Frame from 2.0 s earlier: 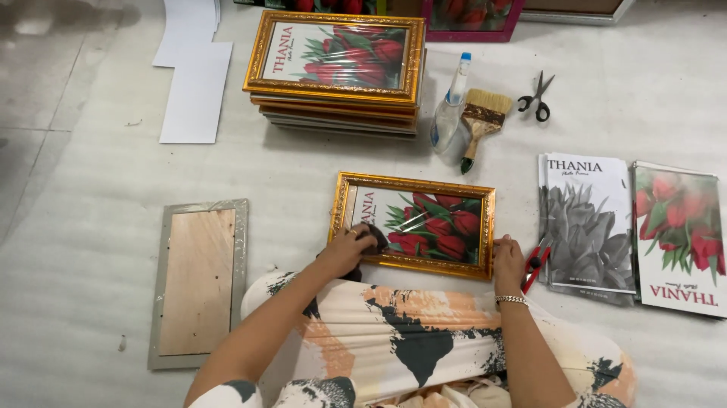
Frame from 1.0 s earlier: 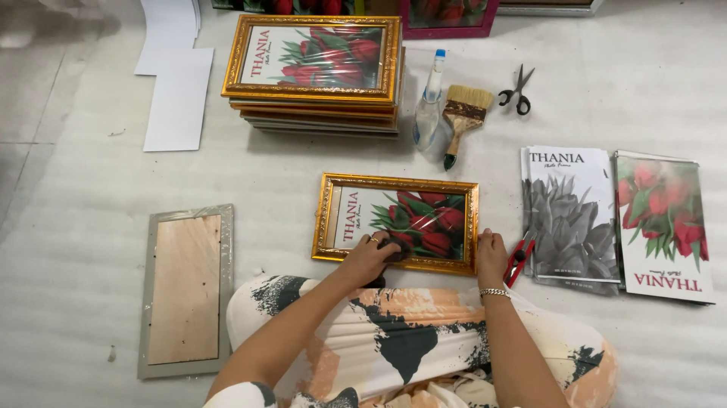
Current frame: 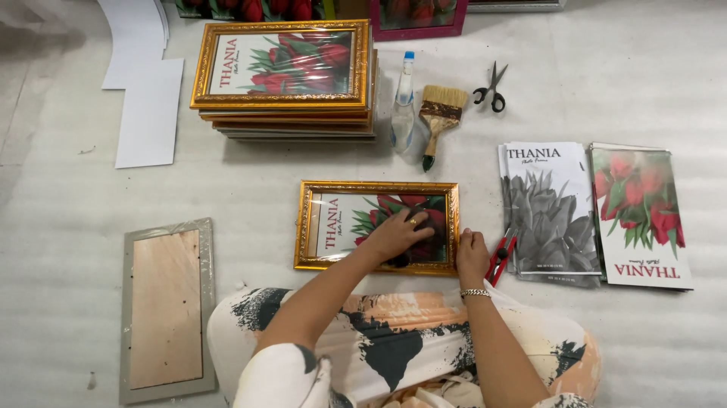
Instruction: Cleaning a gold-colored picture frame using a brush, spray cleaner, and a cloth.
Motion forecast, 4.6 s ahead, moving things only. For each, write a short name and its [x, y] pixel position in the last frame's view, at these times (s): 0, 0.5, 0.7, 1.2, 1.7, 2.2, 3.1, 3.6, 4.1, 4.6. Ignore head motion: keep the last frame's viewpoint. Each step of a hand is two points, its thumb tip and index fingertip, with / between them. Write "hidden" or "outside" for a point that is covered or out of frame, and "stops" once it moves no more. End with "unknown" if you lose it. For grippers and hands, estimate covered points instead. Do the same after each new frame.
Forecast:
dark cleaning cloth: [409, 236] [442, 237] [445, 270] [449, 200] [455, 267] [346, 262] [301, 206] [390, 200] [454, 220] [432, 248]
left hand: [418, 231]/[431, 227] [439, 236]/[450, 224] [438, 265]/[453, 259] [450, 197]/[459, 187] [454, 274]/[463, 270] [343, 268]/[356, 266] [311, 201]/[310, 185] [412, 193]/[420, 181] [479, 207]/[478, 185] [315, 247]/[295, 232]
right hand: [469, 230]/[463, 239] [479, 227]/[463, 237] [489, 230]/[468, 236] [494, 230]/[471, 236] [518, 240]/[495, 243] [508, 242]/[489, 247] [468, 233]/[469, 242] [471, 232]/[467, 245] [468, 234]/[479, 217] [442, 259]/[446, 249]

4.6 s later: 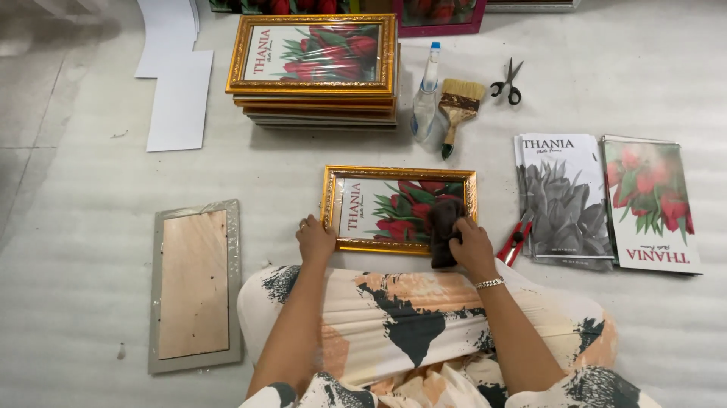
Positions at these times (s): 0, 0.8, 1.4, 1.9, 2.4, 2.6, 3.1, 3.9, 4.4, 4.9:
dark cleaning cloth: [444, 231] [415, 232] [395, 250] [475, 238] [464, 201] [418, 196] [328, 196] [347, 175] [347, 241] [377, 174]
left hand: [331, 228]/[311, 214] [321, 219]/[336, 211] [314, 209]/[338, 208] [323, 201]/[327, 201] [316, 197]/[328, 194] [315, 196]/[329, 193] [302, 201]/[328, 196] [296, 203]/[318, 191] [310, 198]/[327, 190] [338, 204]/[330, 189]
right hand: [454, 242]/[457, 233] [414, 244]/[427, 222] [395, 267]/[388, 261] [479, 237]/[483, 222] [471, 182]/[484, 174] [421, 174]/[432, 166] [320, 194]/[320, 185] [340, 162]/[343, 153] [347, 252]/[338, 235] [374, 179]/[374, 159]

